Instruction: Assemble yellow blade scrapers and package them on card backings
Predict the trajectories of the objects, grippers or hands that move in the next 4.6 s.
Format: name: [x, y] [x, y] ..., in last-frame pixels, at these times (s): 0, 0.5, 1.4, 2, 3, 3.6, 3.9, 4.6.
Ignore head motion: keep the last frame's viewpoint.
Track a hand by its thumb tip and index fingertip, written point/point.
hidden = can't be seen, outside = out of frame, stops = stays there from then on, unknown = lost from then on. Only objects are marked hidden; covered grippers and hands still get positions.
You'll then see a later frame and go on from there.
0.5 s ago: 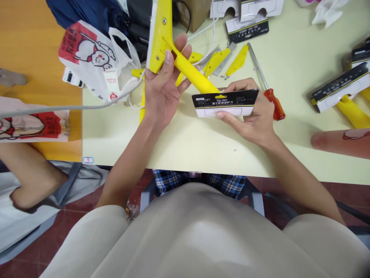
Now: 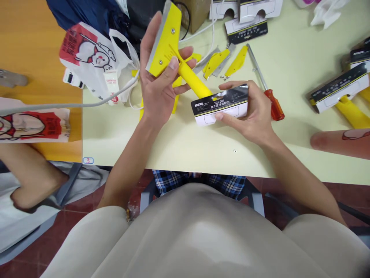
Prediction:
assembled yellow scraper: hidden hidden [196, 86] [204, 100] [217, 117] [224, 120] [245, 118] [260, 114]
black and white card backing: [221, 106] [214, 116] [216, 123] [215, 135] [216, 109] [220, 97] [248, 80] [286, 71]
right hand: [216, 125]/[224, 89] [214, 132]/[213, 99] [214, 138]/[210, 106] [216, 152]/[211, 128] [214, 120]/[221, 97] [219, 106]/[214, 115] [249, 91]/[231, 110] [292, 83]/[245, 111]

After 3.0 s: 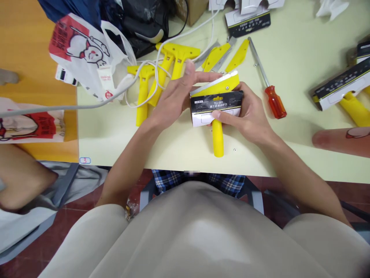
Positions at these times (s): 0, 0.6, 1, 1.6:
assembled yellow scraper: [217, 116] [224, 119] [246, 116] [262, 112]
black and white card backing: [216, 107] [220, 94] [250, 76] [291, 66]
left hand: [198, 58]/[221, 80] [215, 93]/[216, 72] unknown
right hand: [214, 118]/[221, 94] [219, 104]/[214, 114] [251, 87]/[231, 108] [298, 78]/[246, 108]

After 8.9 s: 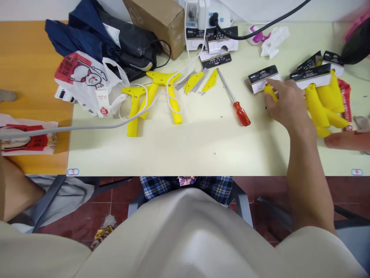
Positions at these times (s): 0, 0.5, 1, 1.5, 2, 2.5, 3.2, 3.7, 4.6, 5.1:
assembled yellow scraper: [271, 93] [303, 114] [301, 104] [299, 100] [289, 104] stops
black and white card backing: [264, 79] [293, 97] [283, 91] [281, 80] stops
yellow scraper handle: [172, 94] [172, 94] [172, 94] [172, 94] [172, 94] [172, 94] [174, 92] [164, 139] [191, 122] [191, 122]
right hand: [265, 97]/[266, 81] [296, 116]/[294, 98] [282, 104]/[283, 93] [279, 93]/[281, 81] [248, 91]/[252, 104] [211, 97]/[210, 97] [216, 100]/[208, 87] [210, 98]/[205, 94] [211, 92]/[206, 95] [221, 85]/[209, 88]

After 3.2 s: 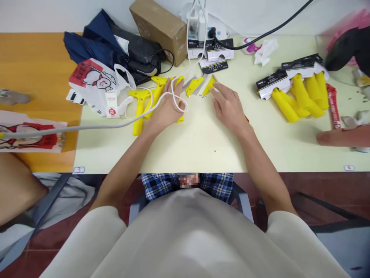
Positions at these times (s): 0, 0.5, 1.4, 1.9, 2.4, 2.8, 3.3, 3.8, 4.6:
yellow scraper handle: [176, 94] [168, 136] [192, 120] [192, 120] [192, 116] [194, 119] stops
yellow clamp plate: [209, 86] [209, 86] [210, 85] [205, 84] [217, 86] [218, 80] [197, 97] [195, 102] [196, 104]
left hand: [185, 105]/[185, 79] [171, 146]/[167, 121] [202, 100]/[202, 107] [202, 100]/[203, 107] [198, 99]/[199, 101] [200, 103]/[199, 104] [204, 111]/[201, 102] [204, 108]/[201, 103] [201, 103]/[201, 102]
right hand: [215, 101]/[207, 90] [209, 99]/[205, 96] [210, 94]/[206, 97] [219, 87]/[208, 90] [238, 83]/[225, 83] [225, 83]/[217, 79] [208, 97]/[209, 97] [206, 99]/[208, 100] [208, 91]/[205, 92]

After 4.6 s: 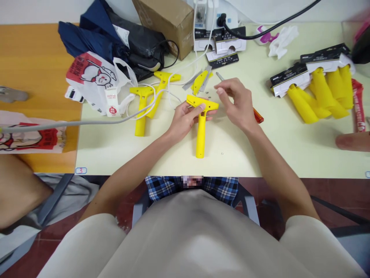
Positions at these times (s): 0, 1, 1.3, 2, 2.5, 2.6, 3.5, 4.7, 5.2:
yellow scraper handle: [202, 120] [198, 115] stops
yellow clamp plate: [203, 103] [200, 98] [201, 99] [201, 100] [201, 99] [201, 99] [203, 100] [193, 97] [196, 98]
yellow clamp plate: [199, 81] [198, 77] [203, 69] [221, 85] stops
steel scraper blade: hidden hidden hidden hidden [216, 91] [214, 95] [209, 103] hidden [211, 98]
left hand: [209, 102]/[208, 100] [205, 98]/[203, 94] [206, 99]/[205, 97] [205, 100]/[205, 95] [206, 100]/[202, 95] [205, 99]/[200, 94] [209, 102]/[201, 101] [205, 103]/[199, 95] [202, 93]/[199, 97]
right hand: [217, 89]/[213, 90] [210, 83]/[210, 74] [211, 71]/[214, 65] unknown

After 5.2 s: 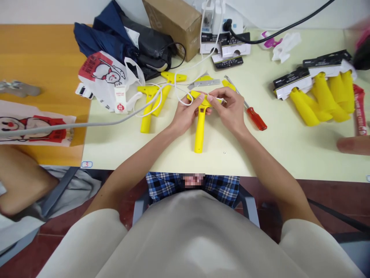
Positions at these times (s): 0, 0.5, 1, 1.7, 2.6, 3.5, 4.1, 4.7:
yellow clamp plate: [201, 98] [203, 97] [205, 99] [207, 99] [208, 102] [208, 101] [214, 106] [214, 111]
left hand: [208, 93]/[205, 97] [210, 95]/[206, 97] [212, 97]/[205, 101] [205, 95]/[201, 89] [205, 93]/[203, 90] [208, 99]/[201, 96] [209, 101]/[202, 97] [212, 102]/[203, 97]
right hand: [207, 95]/[208, 98] [211, 95]/[212, 100] [211, 95]/[212, 100] [214, 93]/[218, 95] [212, 97]/[220, 97] [215, 92]/[224, 96] [214, 97]/[217, 93] [212, 105]/[214, 101]

